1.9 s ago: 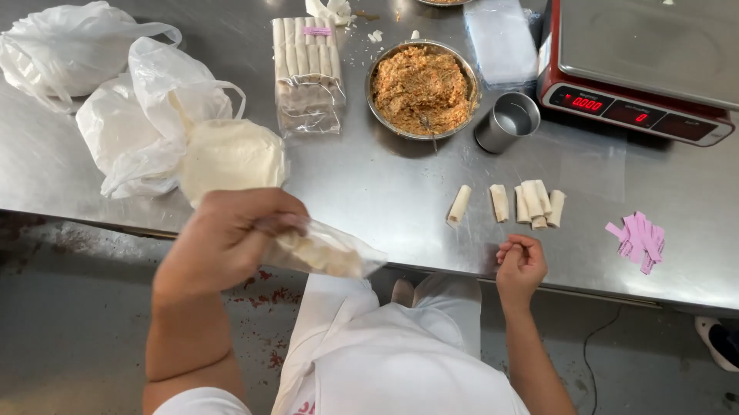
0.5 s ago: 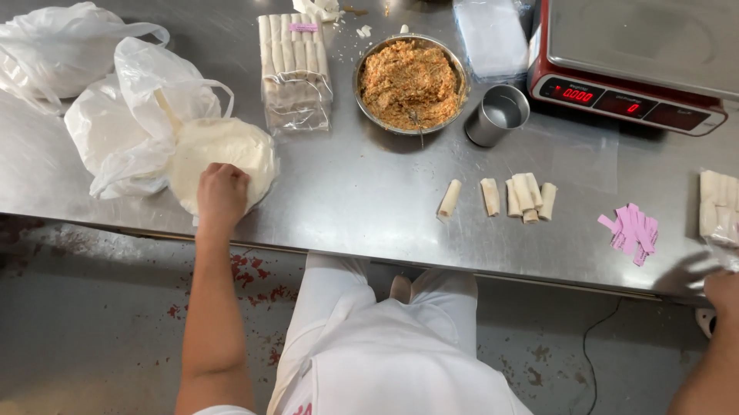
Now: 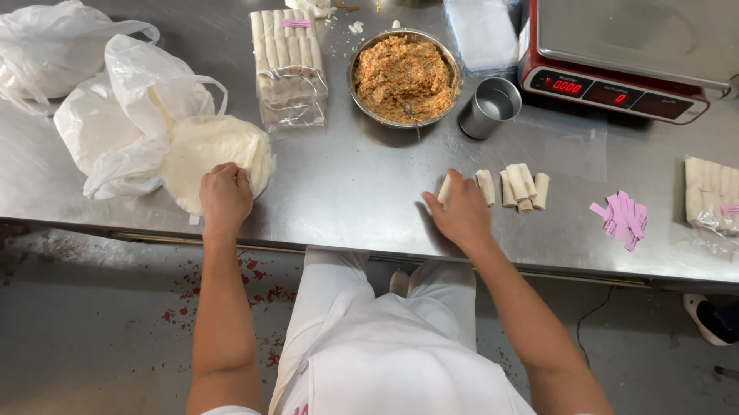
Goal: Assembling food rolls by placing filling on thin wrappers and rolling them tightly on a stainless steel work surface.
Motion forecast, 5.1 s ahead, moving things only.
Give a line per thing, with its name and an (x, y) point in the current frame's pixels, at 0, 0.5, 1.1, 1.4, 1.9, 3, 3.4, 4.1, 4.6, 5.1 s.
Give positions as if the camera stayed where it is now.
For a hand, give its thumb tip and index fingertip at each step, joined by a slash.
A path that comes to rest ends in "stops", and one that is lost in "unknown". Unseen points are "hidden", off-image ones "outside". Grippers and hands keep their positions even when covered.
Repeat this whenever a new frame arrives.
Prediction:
small spring roll: (445, 189) (485, 188) stops
thin round spring roll wrapper: (217, 163) (220, 163) (217, 164) (212, 150) (175, 152) (429, 186) (433, 198) (392, 219) stops
metal fork: (413, 120) (413, 120) (413, 120) (413, 120) (413, 120) (413, 120) (413, 120) (413, 120) (413, 120) (447, 91)
left hand: (242, 175)/(241, 176) (241, 173)/(237, 169) (244, 178)/(239, 179) (166, 156)/(175, 159) (123, 147)/(141, 149) (378, 165)/(387, 167) (380, 165)/(386, 162) (387, 256)/(393, 254) (393, 257)/(369, 215) (368, 258)/(370, 217)
right hand: (425, 196)/(450, 173) (483, 191)/(499, 180) (468, 220)/(461, 217) (467, 221)/(460, 218) (401, 218)/(393, 214) (479, 187)/(469, 191) (474, 178)/(473, 187) (468, 124)/(484, 101) (370, 210)/(363, 190) (460, 92)/(455, 85)

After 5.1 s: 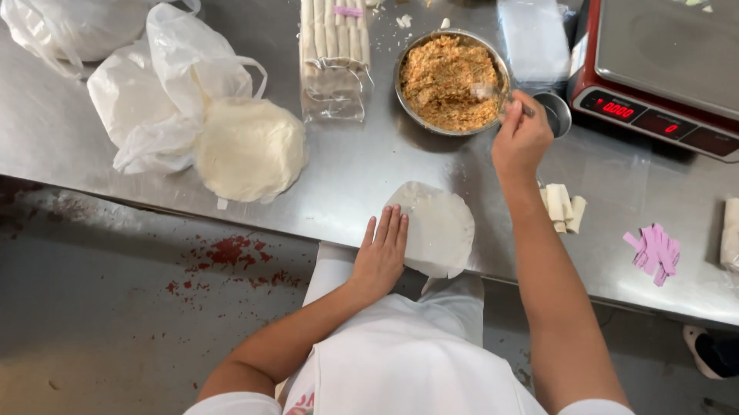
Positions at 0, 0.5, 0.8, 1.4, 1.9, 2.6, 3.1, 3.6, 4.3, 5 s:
thin round spring roll wrapper: (431, 228) (429, 228) (428, 228) (429, 229) (427, 229) (427, 214) (433, 215) (431, 213) (430, 211) (432, 205)
metal fork: (503, 99) (471, 109) (474, 204) (503, 116) (465, 213) (429, 138) stops
left hand: (394, 260)/(403, 219) (398, 265)/(406, 218) (406, 259)/(406, 256) (408, 259)/(404, 259) (415, 267)/(414, 261) (421, 243)/(420, 235) (395, 230)/(398, 218) (392, 225)/(398, 219) (422, 232)/(425, 223) (423, 211)/(423, 206)
right hand: (519, 102)/(514, 93) (493, 109)/(477, 105) (500, 193)/(493, 196) (498, 125)/(494, 118) (492, 200)/(480, 203) (433, 245)/(432, 234) (462, 244)/(460, 230) (459, 232)/(460, 225) (441, 234)/(444, 228) (441, 213)/(441, 210)

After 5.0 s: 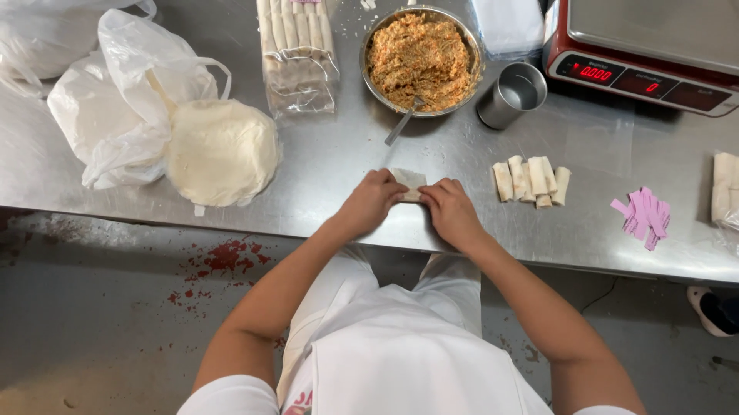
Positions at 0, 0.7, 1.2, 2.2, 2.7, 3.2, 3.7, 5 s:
thin round spring roll wrapper: (410, 189) (408, 171) (415, 183) (419, 230) (511, 164) (508, 167) stops
thin round spring roll wrapper: hidden hidden hidden hidden (215, 155) (219, 151) (151, 101) (353, 206)
thin round spring roll wrapper: hidden hidden hidden hidden hidden hidden (154, 100) (355, 203)
left hand: (403, 196)/(403, 191) (400, 163)/(402, 162) (410, 193)/(401, 184) (426, 238)/(420, 221) (344, 214)/(347, 201) (227, 153)/(235, 161) (99, 94)/(119, 102) (380, 236)/(380, 233)
right hand: (422, 196)/(422, 193) (416, 161)/(427, 165) (418, 188)/(417, 178) (406, 245)/(411, 218) (499, 177)/(519, 170) (495, 176)/(502, 166) (422, 203)/(420, 192) (401, 204)/(400, 212)

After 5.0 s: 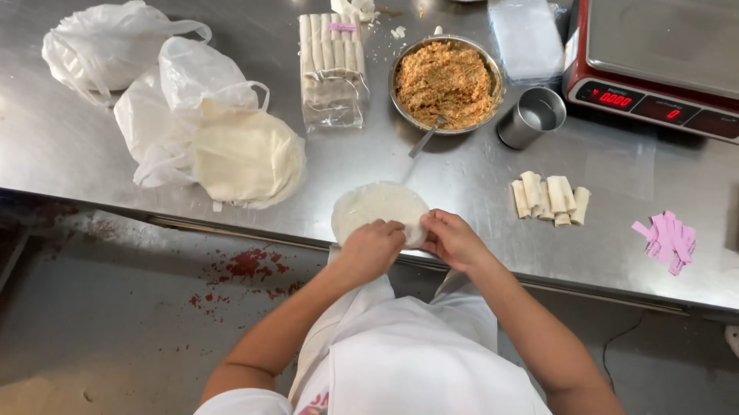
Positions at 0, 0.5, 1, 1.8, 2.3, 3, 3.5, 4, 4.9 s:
metal fork: (426, 137) (426, 137) (426, 137) (426, 137) (426, 137) (436, 130) (472, 119) (468, 208) (460, 120)
thin round spring roll wrapper: (379, 213) (391, 214) (450, 218) (434, 228) (434, 220) (431, 221) (433, 222) (430, 224) (429, 212)
thin round spring roll wrapper: (379, 213) (391, 213) (347, 192) (322, 150) stops
left hand: (401, 245)/(401, 242) (422, 239)/(413, 223) (300, 164)/(316, 160) (409, 202)/(404, 177) (427, 245)/(405, 211) (430, 262)/(419, 220) (411, 262)/(423, 228) (419, 259)/(413, 259) (417, 246)/(419, 239)
right hand: (423, 216)/(422, 224) (417, 227)/(415, 239) (500, 211)/(488, 205) (506, 161)/(506, 150) (454, 180)/(458, 162) (423, 154)/(426, 134) (481, 116)/(474, 119) (494, 194)/(487, 198) (435, 249)/(433, 239)

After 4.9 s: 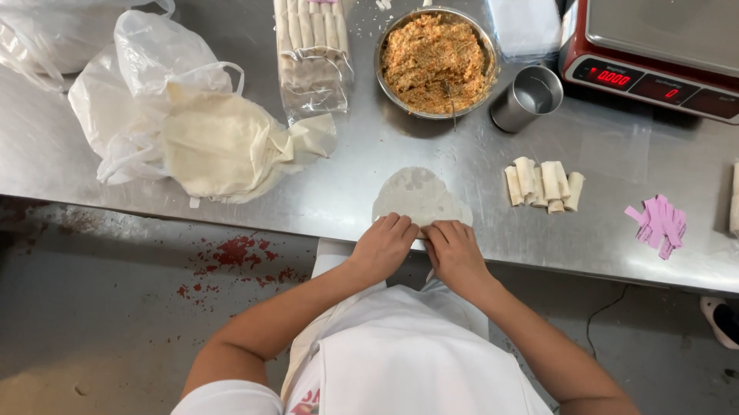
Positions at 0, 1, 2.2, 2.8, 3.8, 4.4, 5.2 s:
thin round spring roll wrapper: (420, 205) (416, 201) (421, 196) (422, 188) (423, 237) (421, 222) (539, 167)
left hand: (408, 238)/(410, 231) (398, 224)/(403, 220) (408, 219)/(411, 217) (414, 193)/(416, 191) (413, 245)/(411, 236) (413, 231)/(416, 215) (380, 223)/(385, 218)
right hand: (426, 242)/(424, 231) (431, 225)/(438, 209) (429, 222)/(430, 215) (430, 195)/(433, 192) (436, 246)/(438, 236) (412, 242)/(437, 206) (530, 174)/(547, 178)

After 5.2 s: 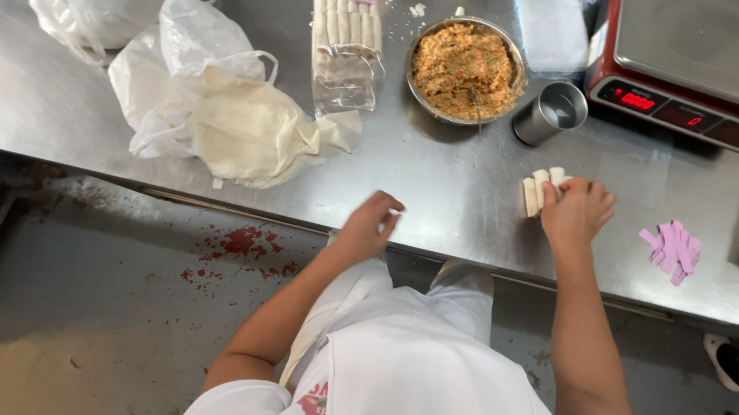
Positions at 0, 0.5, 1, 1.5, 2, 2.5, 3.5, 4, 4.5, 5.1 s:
metal fork: (476, 110) (476, 110) (476, 110) (476, 110) (476, 110) (476, 110) (510, 124) (489, 219) (483, 122) (483, 122)
thin round spring roll wrapper: (330, 134) (337, 140) (448, 224) (437, 238) (433, 207) (428, 207) (433, 208) (431, 206) (444, 193) (432, 193)
left hand: (397, 218)/(402, 214) (342, 158)/(337, 152) (417, 200)/(413, 191) (422, 206)/(426, 210) (425, 263)/(430, 245) (426, 252)/(427, 245) (425, 252)/(423, 248) (423, 249)/(423, 249) (434, 191)/(438, 183) (420, 214)/(415, 209)
right hand: (547, 186)/(564, 191) (500, 194)/(503, 187) (465, 216)/(461, 223) (476, 232)/(469, 230) (519, 161)/(532, 144) (424, 198)/(424, 171) (551, 124)/(535, 120) (531, 214)/(516, 216) (475, 162)/(498, 144) (454, 223)/(460, 222)

